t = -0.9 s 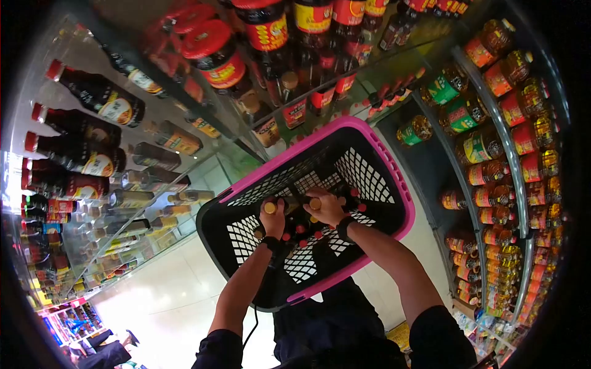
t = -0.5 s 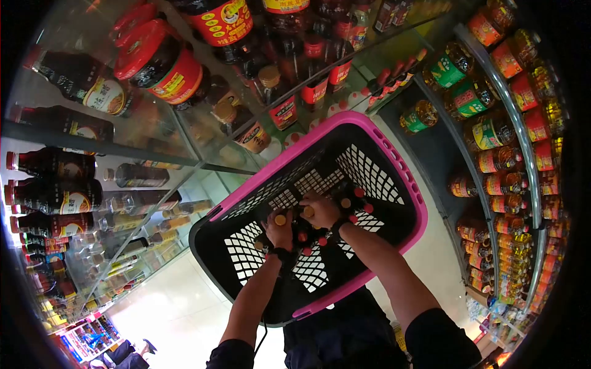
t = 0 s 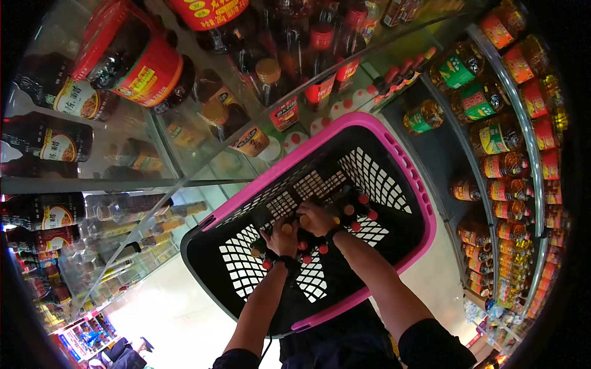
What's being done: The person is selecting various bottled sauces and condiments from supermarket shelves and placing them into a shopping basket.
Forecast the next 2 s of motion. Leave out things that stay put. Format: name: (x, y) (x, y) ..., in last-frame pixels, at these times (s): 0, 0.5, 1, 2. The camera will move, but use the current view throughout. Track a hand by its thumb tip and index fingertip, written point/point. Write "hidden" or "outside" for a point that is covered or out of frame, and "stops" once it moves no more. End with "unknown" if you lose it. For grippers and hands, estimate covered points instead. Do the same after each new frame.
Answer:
left hand: (297, 220)/(285, 217) (296, 227)/(284, 219) (296, 235)/(285, 226) (236, 297)/(241, 292)
right hand: (303, 220)/(300, 209) (301, 221)/(297, 209) (304, 225)/(303, 210) (275, 278)/(279, 265)

